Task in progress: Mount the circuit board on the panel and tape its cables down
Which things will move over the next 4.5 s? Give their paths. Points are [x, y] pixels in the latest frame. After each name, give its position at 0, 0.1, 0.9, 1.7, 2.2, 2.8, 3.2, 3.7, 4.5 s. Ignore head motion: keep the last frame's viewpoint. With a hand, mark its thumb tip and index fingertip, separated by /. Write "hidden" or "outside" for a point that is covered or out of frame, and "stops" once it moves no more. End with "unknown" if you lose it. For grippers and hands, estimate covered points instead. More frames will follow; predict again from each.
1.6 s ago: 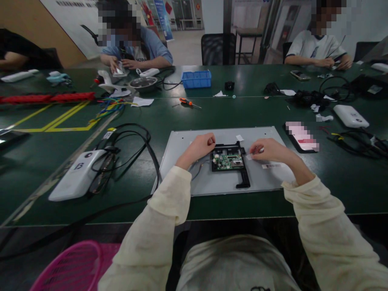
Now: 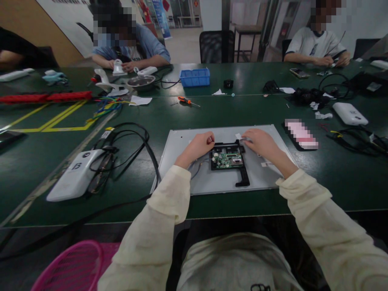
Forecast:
small white tape piece: [238, 136] [238, 136] [236, 136] [229, 141] stops
small white tape piece: hidden hidden hidden hidden [250, 146] [251, 149] [250, 153] [247, 158] [246, 158]
left hand: [212, 144]/[214, 144] [212, 144]/[215, 144] [212, 144]/[215, 144] [212, 144]/[215, 144] [212, 144]/[215, 144] [212, 144]/[215, 143] [212, 144]/[215, 143] [222, 139]/[226, 137] [237, 160]/[247, 162]
right hand: [245, 141]/[241, 139] [244, 140]/[240, 139] [241, 136]/[240, 137] [232, 144]/[229, 145] [250, 144]/[246, 141] [255, 148]/[251, 146] [253, 153]/[250, 153] [249, 160]/[245, 154] [249, 159]/[246, 157]

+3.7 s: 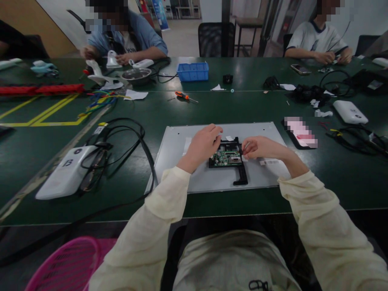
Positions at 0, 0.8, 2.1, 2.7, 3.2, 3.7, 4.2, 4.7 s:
long white tape strip: [187, 145] [187, 145] [188, 148] [193, 163] [196, 168] stops
left hand: [220, 137]/[224, 135] [235, 159]/[245, 160] [186, 141]/[191, 139] [186, 153]/[187, 150] [188, 161]/[189, 150] [197, 171]/[196, 165] [197, 170]/[197, 164] [197, 170]/[197, 162]
right hand: [247, 159]/[243, 153] [247, 158]/[244, 155] [243, 143]/[242, 144] [239, 142]/[232, 138] [210, 195]/[201, 177] [210, 194]/[203, 179] [211, 191]/[203, 179] [211, 187]/[203, 179]

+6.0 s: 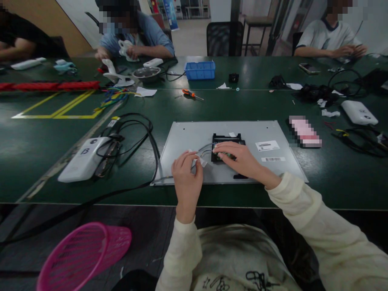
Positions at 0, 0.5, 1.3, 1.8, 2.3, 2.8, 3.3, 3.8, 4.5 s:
small white tape piece: [232, 134] [232, 134] [232, 134] [232, 134] [232, 133] [231, 132] [226, 129] [215, 128] [215, 128]
small white tape piece: [247, 153] [247, 153] [247, 153] [250, 146] stops
long white tape strip: [199, 160] [196, 157] [194, 144] hidden hidden hidden hidden [196, 142] [190, 146]
left hand: [198, 161]/[201, 159] [205, 166]/[207, 159] [192, 155]/[197, 152] [220, 138]/[226, 135] [233, 135]/[233, 133] [229, 135]/[232, 130] [221, 129]/[225, 128] [208, 118]/[211, 117] [194, 138]/[199, 136]
right hand: [221, 155]/[213, 154] [243, 134]/[238, 132] [250, 154]/[246, 150] [252, 146]/[252, 148] [252, 141]/[251, 141] [252, 142]/[250, 142] [252, 142]/[250, 141] [252, 139]/[250, 140] [248, 138]/[244, 139]

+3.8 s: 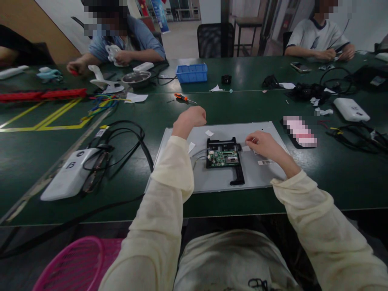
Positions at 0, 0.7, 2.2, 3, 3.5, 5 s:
long white tape strip: [191, 148] [184, 153] hidden hidden hidden hidden
left hand: [202, 123]/[206, 122] [188, 145]/[194, 142] [205, 139]/[203, 128] [202, 135]/[199, 124] [211, 141]/[215, 132] [208, 139]/[212, 138]
right hand: [248, 143]/[246, 144] [244, 142]/[240, 143] [232, 150]/[228, 138] [244, 137]/[239, 129] [247, 142]/[240, 139] [220, 133]/[214, 131]

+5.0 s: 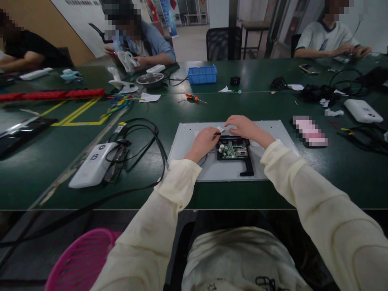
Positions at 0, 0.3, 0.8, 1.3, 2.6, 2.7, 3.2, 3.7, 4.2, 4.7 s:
left hand: [219, 136]/[222, 135] [219, 136]/[221, 135] [219, 135]/[221, 135] [218, 136]/[221, 136] [240, 158]/[245, 146] [240, 159]/[245, 147] [241, 161]/[248, 148] [243, 161]/[251, 153] [243, 160]/[251, 153] [223, 136]/[227, 129]
right hand: [230, 130]/[224, 128] [224, 129]/[221, 130] [228, 131]/[227, 132] [225, 135]/[224, 136] [255, 146]/[254, 144] [255, 147]/[254, 144] [255, 151]/[251, 150] [251, 153]/[250, 151] [252, 150]/[252, 150] [253, 136]/[253, 140]

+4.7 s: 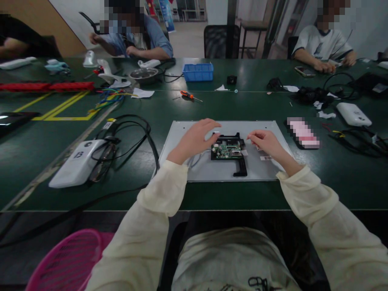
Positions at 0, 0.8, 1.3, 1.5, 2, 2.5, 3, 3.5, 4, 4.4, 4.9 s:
long white tape strip: [193, 137] [195, 138] [199, 153] [198, 157] [197, 159] [193, 157] [196, 159] stops
left hand: [217, 136]/[222, 129] [193, 128]/[193, 127] [192, 151]/[192, 147] [191, 154]/[191, 151] [191, 157]/[191, 153] [194, 145]/[195, 141] [195, 159]/[194, 158] [198, 162]/[193, 157] [194, 159]/[193, 157] [192, 158]/[191, 156] [190, 156]/[190, 156]
right hand: [248, 137]/[247, 141] [245, 139]/[240, 139] [242, 142]/[236, 142] [242, 143]/[235, 141] [210, 175]/[200, 162] [204, 181]/[199, 169] [203, 180]/[200, 170] [203, 178]/[199, 169] [203, 178]/[202, 174] [205, 177]/[204, 175] [206, 176]/[207, 175]

